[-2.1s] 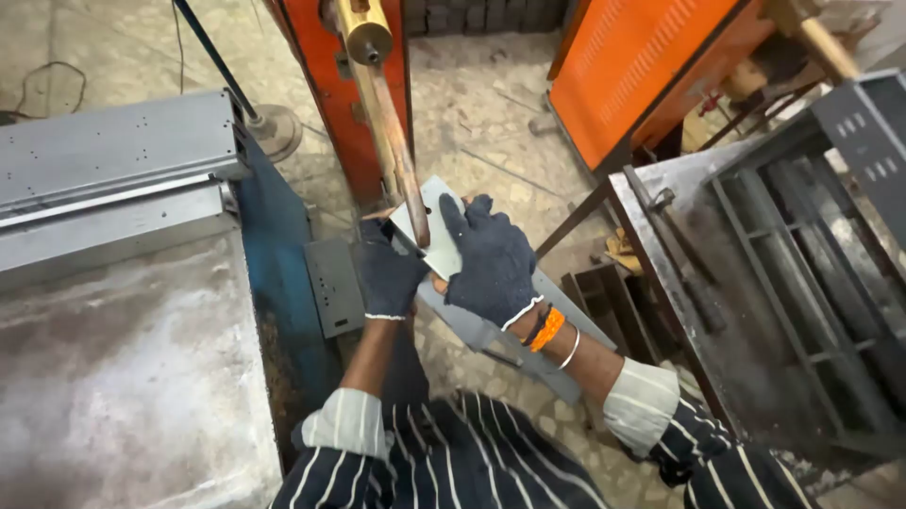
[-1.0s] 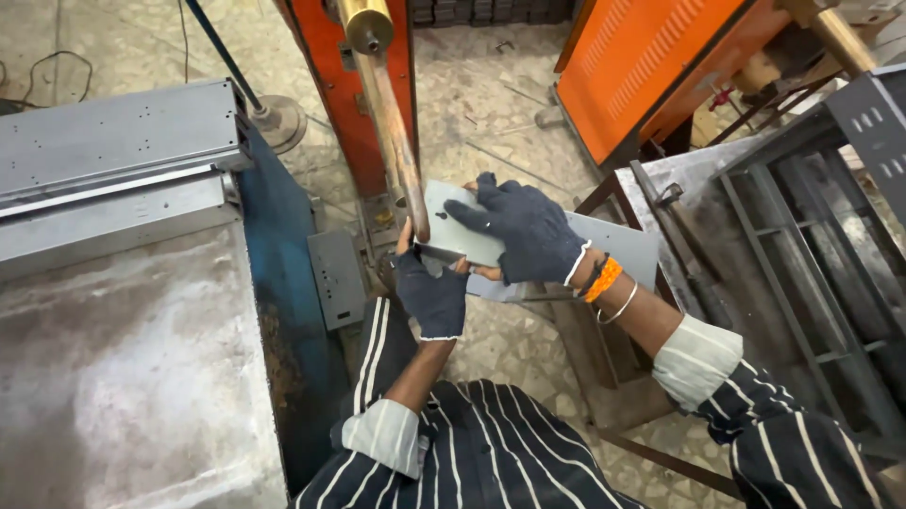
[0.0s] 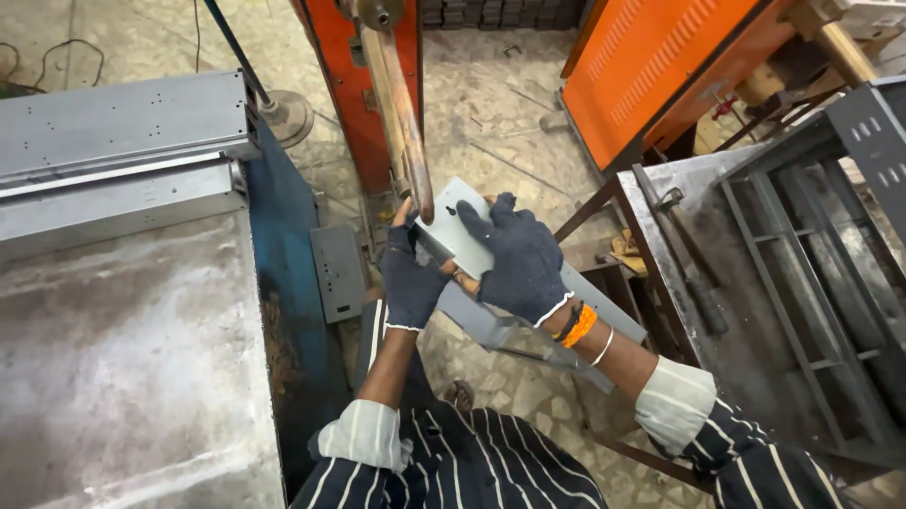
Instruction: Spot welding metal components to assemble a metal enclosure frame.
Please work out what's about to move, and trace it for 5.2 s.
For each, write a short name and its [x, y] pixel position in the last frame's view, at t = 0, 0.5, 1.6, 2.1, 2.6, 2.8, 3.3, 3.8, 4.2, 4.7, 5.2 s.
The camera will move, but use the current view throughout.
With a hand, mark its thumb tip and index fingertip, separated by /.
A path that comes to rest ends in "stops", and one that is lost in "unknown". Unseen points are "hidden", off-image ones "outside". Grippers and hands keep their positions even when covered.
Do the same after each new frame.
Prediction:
grey sheet-metal enclosure frame: [521, 294] [524, 298] [504, 318] [525, 352] [559, 377] [547, 354] [479, 341] [393, 333] [419, 335] [415, 348] [396, 414]
small flat metal strips: hidden hidden hidden hidden hidden hidden [450, 266] [543, 274] [204, 284] [295, 260] [405, 284]
left hand: [458, 261]/[408, 200] [466, 266]/[414, 202] [467, 257]/[421, 192] [454, 307]/[435, 256] [410, 317]/[402, 312] [384, 302]/[379, 303] [446, 294]/[441, 292] [531, 315]/[528, 295] [202, 338]/[216, 366] [268, 273]/[267, 263] [390, 295]/[398, 317]
right hand: [450, 271]/[460, 209] [464, 286]/[464, 213] [467, 292]/[474, 209] [476, 331]/[484, 258] [494, 366]/[495, 292] [554, 377]/[572, 275] [624, 312]/[647, 243] [500, 343]/[506, 333] [515, 350]/[536, 343] [505, 348]/[517, 336] [483, 369]/[477, 331]

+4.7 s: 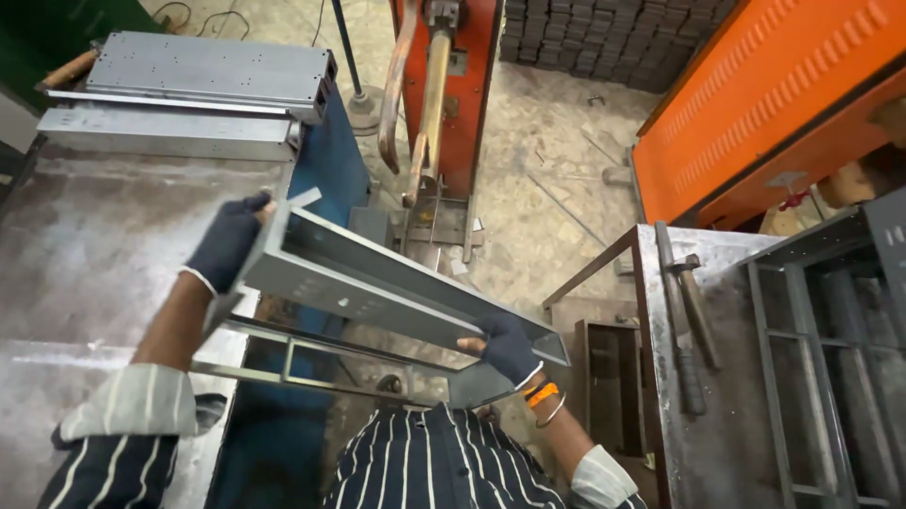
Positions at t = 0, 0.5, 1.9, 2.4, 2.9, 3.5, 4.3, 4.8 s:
grey sheet-metal enclosure frame: [375, 311] [332, 355] [354, 249] [343, 248] [344, 233] [352, 246] stops
small flat metal strips: [297, 202] [378, 248] [373, 145] [353, 200] [357, 178] [362, 152] hidden hidden
single small metal strip: hidden hidden hidden [381, 214] [438, 191] [449, 186] hidden hidden
left hand: [270, 203]/[276, 199] [361, 253]/[365, 275] [358, 149]/[360, 171] [351, 203]/[346, 211] [368, 178]/[364, 138] [371, 187]/[372, 155] stops
right hand: [460, 343]/[477, 338] [424, 346]/[434, 314] [402, 221]/[443, 169] [414, 204]/[441, 177] [445, 208]/[445, 205] [464, 192]/[462, 178] [436, 149]/[428, 146] [432, 151]/[425, 149]

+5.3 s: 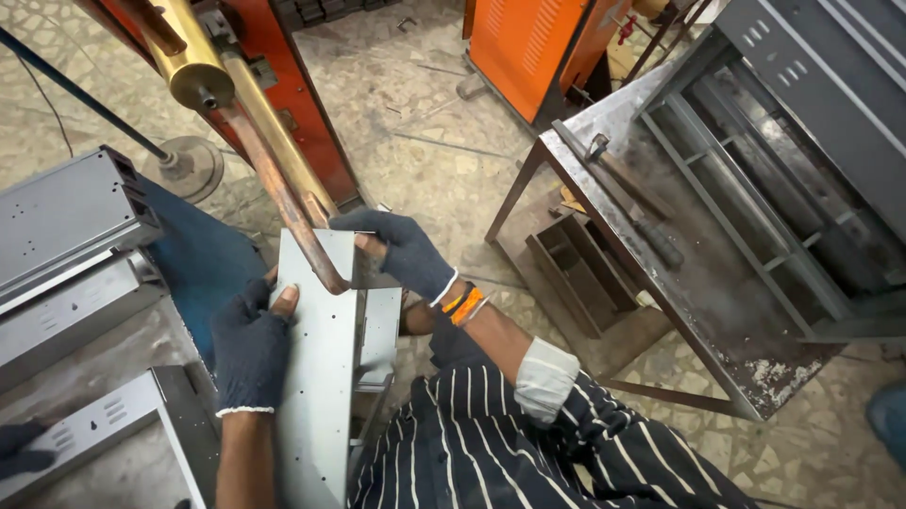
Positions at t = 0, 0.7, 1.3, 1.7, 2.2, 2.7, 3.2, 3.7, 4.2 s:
grey sheet-metal enclosure frame: [323, 370] [314, 371] [316, 379] [316, 377] [324, 375] [318, 387] stops
left hand: [292, 289]/[281, 266] [287, 279]/[278, 299] [289, 287]/[286, 295] [288, 284]/[290, 292] [291, 284]/[290, 293] [288, 296]/[286, 290] [290, 299]/[285, 281] [293, 307]/[282, 300] [295, 303]/[288, 312]
right hand: [355, 239]/[337, 226] [358, 236]/[343, 223] [359, 242]/[345, 230] [355, 239]/[339, 228] [359, 236]/[343, 225] [362, 254]/[343, 238] [362, 259]/[347, 243] [355, 259]/[340, 247] [340, 321]/[345, 246]

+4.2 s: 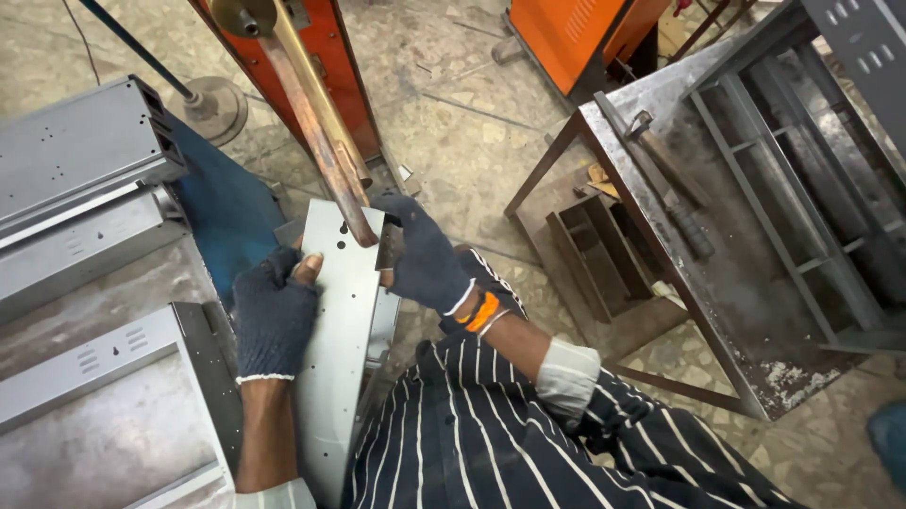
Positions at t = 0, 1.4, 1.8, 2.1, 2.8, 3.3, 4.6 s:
grey sheet-metal enclosure frame: [335, 348] [334, 334] [289, 340] [252, 332] [283, 350] [369, 402] [561, 356]
small flat metal strips: [289, 233] hidden hidden hidden hidden [340, 278] [666, 296]
left hand: [316, 257]/[307, 266] [300, 242]/[297, 230] [295, 248]/[276, 236] [286, 235]/[268, 224] [304, 247]/[291, 247] [359, 297]/[351, 301] [664, 310]/[640, 315]
right hand: [359, 279]/[369, 202] [363, 258]/[360, 188] [365, 296]/[364, 224] [366, 297]/[364, 229] [399, 273]/[390, 234] [460, 271]/[452, 259] [674, 423]/[691, 370]

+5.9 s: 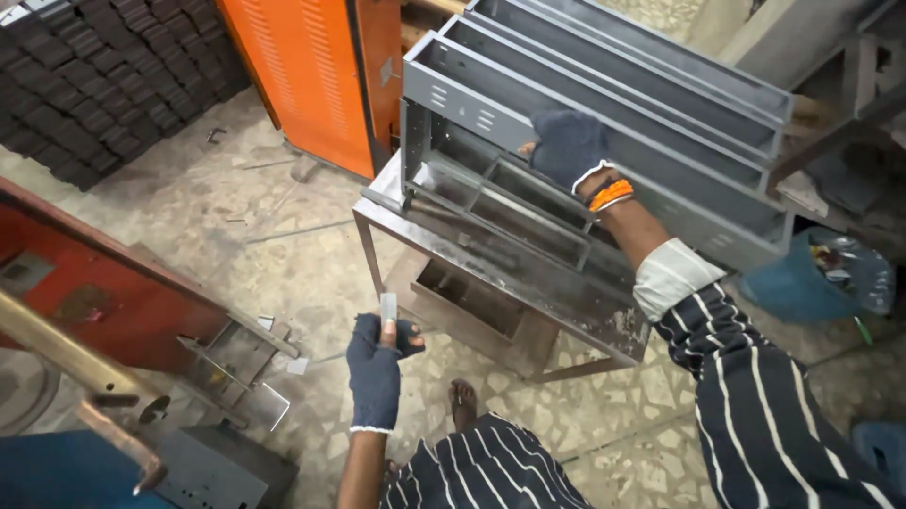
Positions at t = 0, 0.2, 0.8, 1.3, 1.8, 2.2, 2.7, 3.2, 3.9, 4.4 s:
grey sheet-metal enclosure frame: [580, 198] [587, 193] [593, 196] [510, 185] stops
grey sheet-metal enclosure frame: outside outside outside outside outside outside outside outside outside [415, 490]
small flat metal strips: [388, 311] [395, 316] [415, 294] [383, 312] [276, 466] outside hidden hidden [369, 411] [410, 458]
left hand: [388, 322]/[400, 326] [394, 327]/[405, 333] [416, 304]/[422, 308] [384, 322]/[392, 323] [249, 497]/[258, 494] outside outside outside [389, 401]/[375, 403] [417, 450]/[436, 458]
right hand: [521, 148]/[542, 136] [534, 144]/[553, 133] [527, 151]/[541, 119] [398, 310]/[394, 306] [266, 465]/[263, 482] outside outside outside [352, 391]/[336, 409] [369, 425]/[353, 425]

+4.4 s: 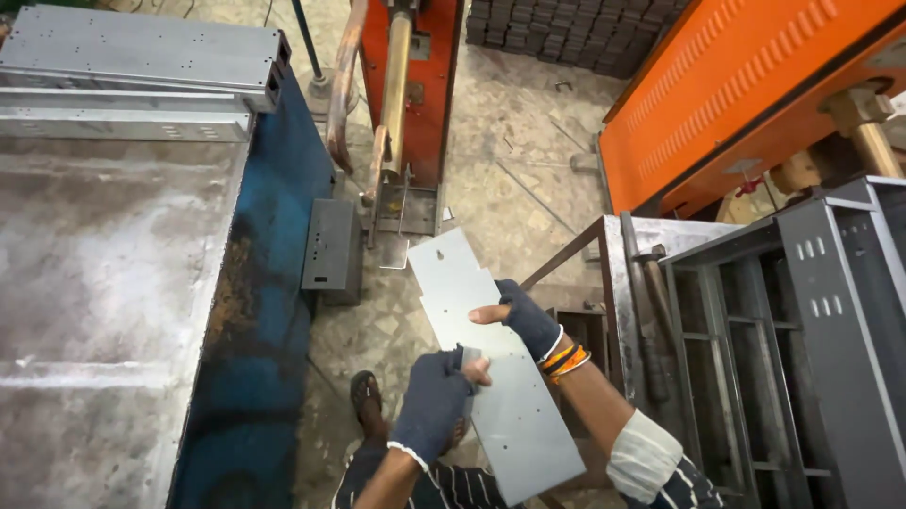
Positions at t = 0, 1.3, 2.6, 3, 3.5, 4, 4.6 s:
grey sheet-metal enclosure frame: [488, 365] [410, 237] [415, 234] [406, 230] [405, 225] [415, 231] [420, 241]
small flat metal strips: [469, 361] [382, 275] [364, 192] [367, 191] [379, 188] [365, 185] [373, 185]
left hand: [479, 363]/[478, 384] [394, 258]/[404, 281] [345, 164]/[350, 145] [355, 149]/[361, 130] [377, 150]/[370, 118] [379, 213]/[367, 143] [382, 176]/[366, 149]
right hand: [476, 313]/[463, 303] [419, 262]/[422, 173] [408, 263]/[416, 176] [406, 259]/[415, 172] [406, 258]/[415, 170] [408, 259]/[412, 174] [389, 237]/[402, 156]

